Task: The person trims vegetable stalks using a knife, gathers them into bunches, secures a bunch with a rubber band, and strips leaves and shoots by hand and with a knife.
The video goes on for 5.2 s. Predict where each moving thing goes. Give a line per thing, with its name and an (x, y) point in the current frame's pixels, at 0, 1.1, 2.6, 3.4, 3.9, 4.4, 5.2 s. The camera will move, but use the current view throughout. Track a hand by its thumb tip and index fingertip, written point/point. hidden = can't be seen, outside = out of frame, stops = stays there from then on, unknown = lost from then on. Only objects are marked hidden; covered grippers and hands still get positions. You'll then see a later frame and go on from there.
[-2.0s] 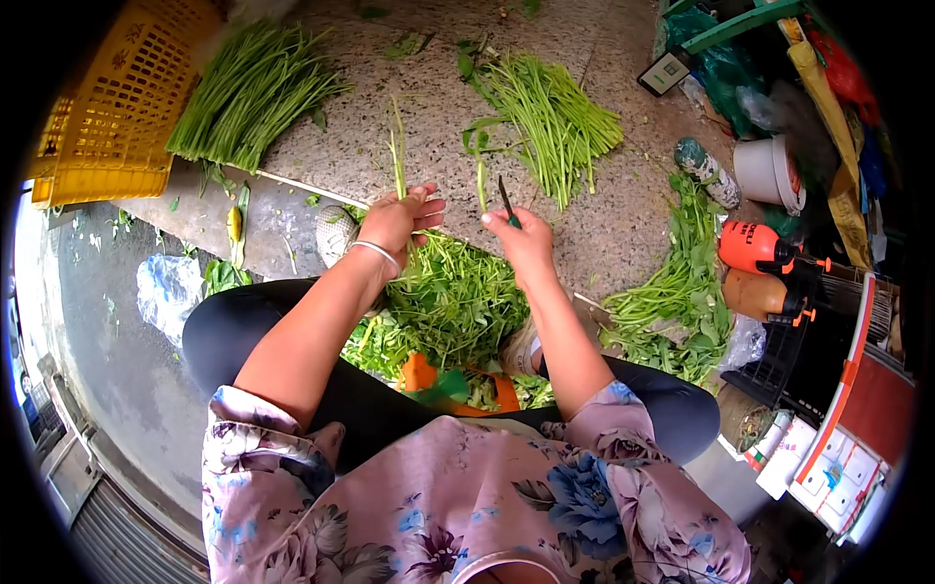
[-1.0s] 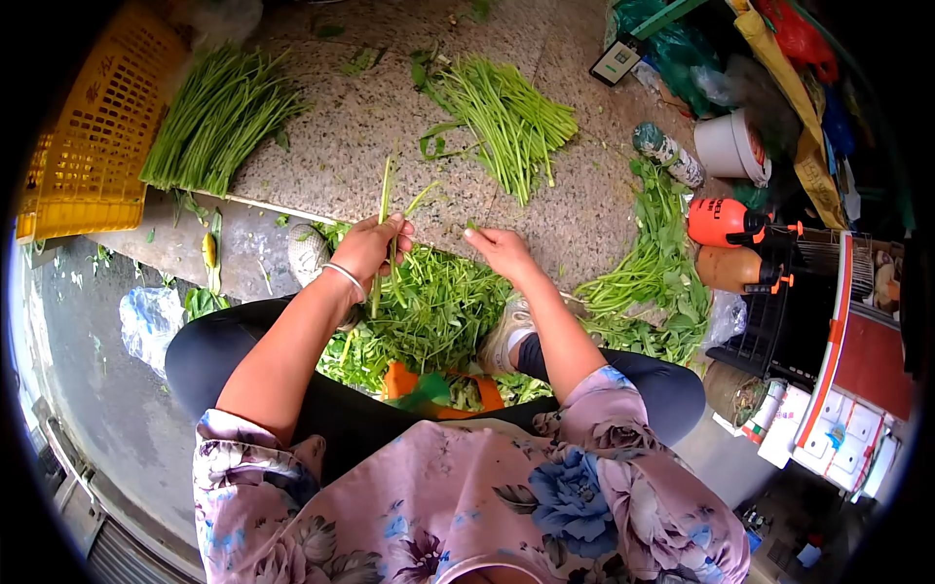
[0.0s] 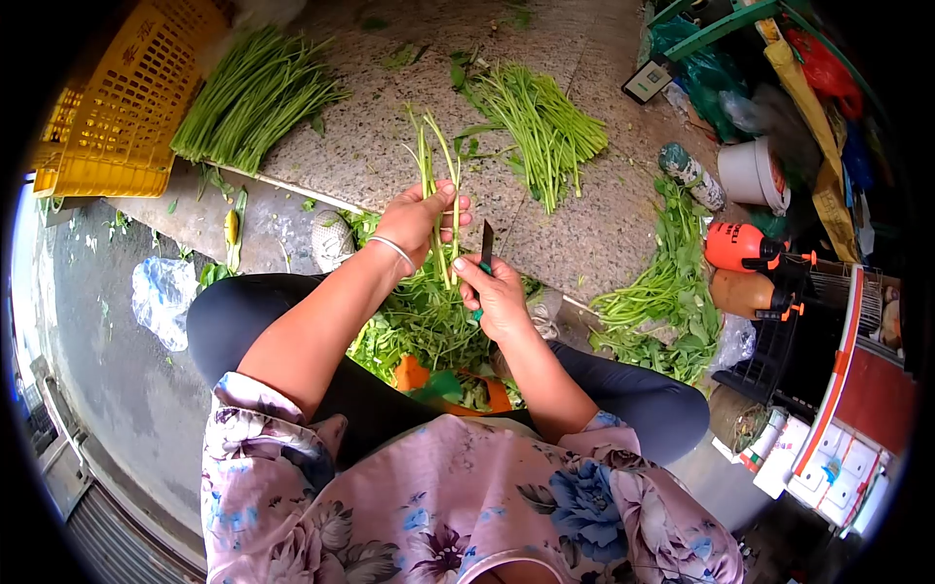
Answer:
small green-handled knife: (485, 263) (470, 233) (511, 228) (564, 203) (558, 205) (512, 266) (514, 275)
small bunch of green vegetable stalks: (434, 197) (405, 233) (446, 209) (418, 212) (420, 210) (458, 201) (451, 183)
left hand: (449, 187)/(457, 189) (419, 240)/(417, 248) (472, 210)/(468, 222) (443, 206)/(438, 218) (434, 196)/(445, 202) (480, 170)/(491, 181) (483, 173)/(485, 176)
right hand: (461, 259)/(458, 263) (470, 235)/(466, 236) (513, 198)/(491, 191) (547, 200)/(562, 199) (539, 198)/(536, 201) (497, 258)/(488, 258) (508, 251)/(496, 264)

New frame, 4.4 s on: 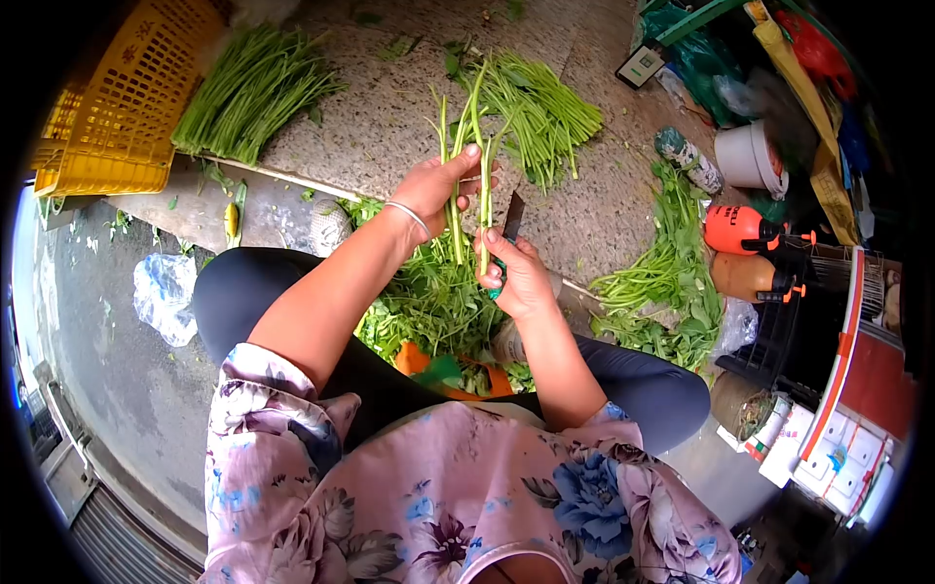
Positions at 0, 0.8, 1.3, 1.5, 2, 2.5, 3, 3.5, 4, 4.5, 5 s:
small green-handled knife: (507, 241) (509, 249) (531, 220) (519, 196) (509, 233) (518, 281) (555, 224) (538, 235) (535, 241) (501, 232) (583, 175)
small bunch of green vegetable stalks: (451, 178) (444, 161) (449, 161) (445, 161) (431, 163) (417, 159) (448, 187) (447, 210) (447, 234) (434, 225) (396, 194)
left hand: (472, 147)/(484, 159) (475, 149)/(477, 153) (471, 156)/(466, 160) (470, 155)/(461, 158) (458, 158)/(448, 161) (442, 150)/(439, 157) (456, 213)/(458, 205) (453, 229)/(445, 230) (444, 256)/(437, 247) (433, 244)/(419, 235) (425, 192)/(419, 200)
right hand: (491, 232)/(483, 233) (503, 225)/(491, 239) (505, 212)/(506, 204) (490, 189)/(491, 186) (471, 231)/(491, 216) (491, 283)/(502, 277) (571, 190)/(532, 189) (538, 207)/(523, 191) (536, 224)/(518, 215) (496, 229)/(489, 212) (572, 173)/(580, 178)

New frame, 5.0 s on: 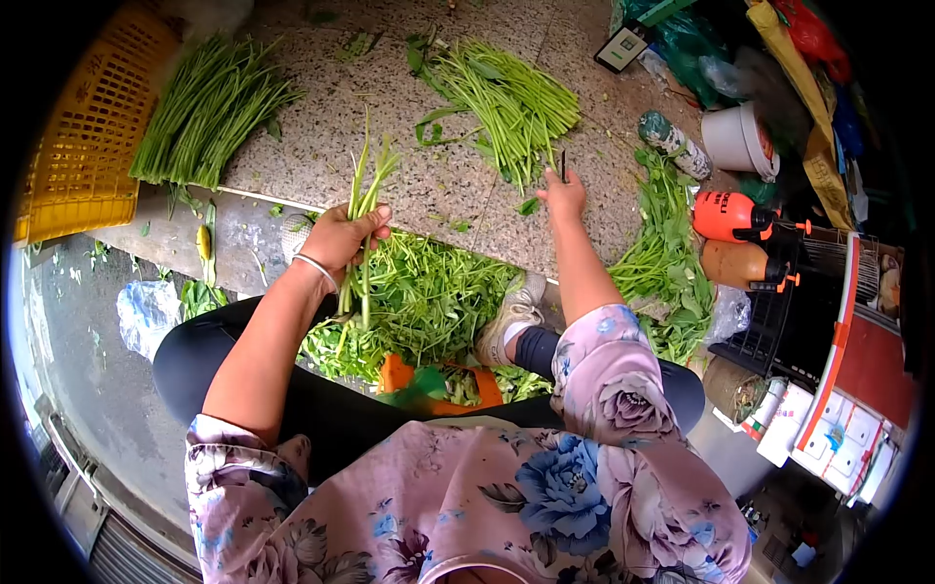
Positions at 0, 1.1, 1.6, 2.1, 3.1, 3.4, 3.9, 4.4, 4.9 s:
small green-handled knife: (562, 171) (466, 244) (486, 274) (501, 244) (490, 203) (457, 211) (543, 166) (490, 232) (460, 256)
small bunch of green vegetable stalks: (358, 216) (388, 207) (392, 218) (404, 243) (395, 231) (400, 231) (391, 219) (375, 214) (399, 229)
left hand: (388, 212)/(383, 219) (419, 199)/(414, 200) (416, 211)/(425, 211) (430, 256)/(432, 259) (419, 237)/(423, 245) (422, 242)/(426, 249) (411, 230)/(418, 238) (406, 199)/(400, 206) (425, 229)/(421, 227)
right hand: (550, 170)/(560, 173) (435, 246)/(441, 241) (485, 249)/(464, 237) (500, 243)/(489, 222) (484, 212)/(481, 192) (462, 224)/(453, 199) (524, 165)/(530, 169) (460, 225)/(463, 230) (467, 220)/(443, 210)

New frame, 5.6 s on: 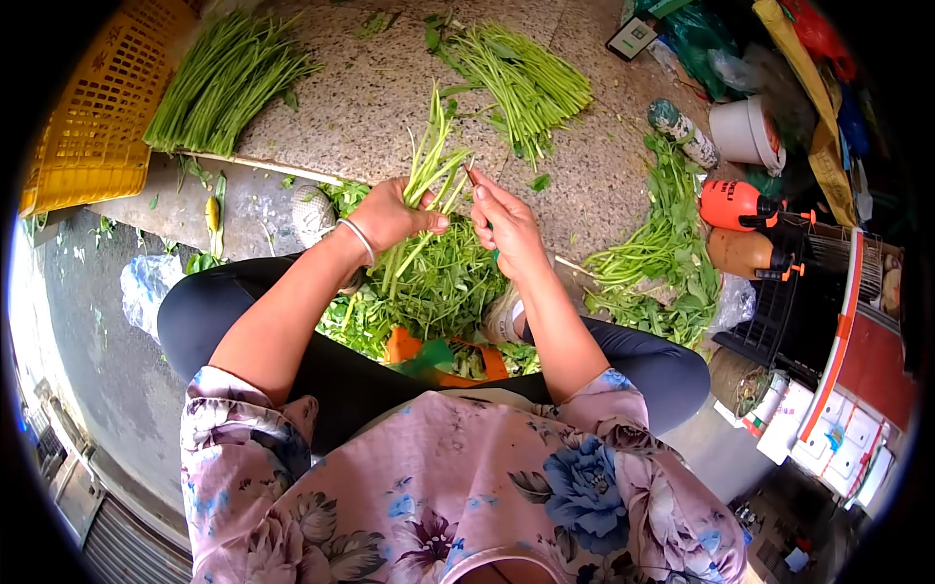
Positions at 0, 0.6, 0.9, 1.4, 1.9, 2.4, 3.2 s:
small green-handled knife: (484, 212) (525, 126) (523, 124) (519, 185) (508, 189) (506, 205) (519, 166)
small bunch of green vegetable stalks: (419, 196) (384, 176) (381, 173) (395, 176) (417, 156) (426, 157) (429, 167)
left hand: (445, 221)/(428, 203) (406, 177)/(407, 179) (398, 166)/(402, 169) (418, 156)/(420, 164) (453, 153)/(445, 145) (458, 154)/(452, 145) (463, 172)/(458, 160)
right hand: (480, 188)/(473, 170) (513, 131)/(521, 137) (512, 132)/(519, 136) (505, 161)/(507, 163) (482, 185)/(488, 187) (475, 195)/(483, 197) (511, 171)/(522, 142)

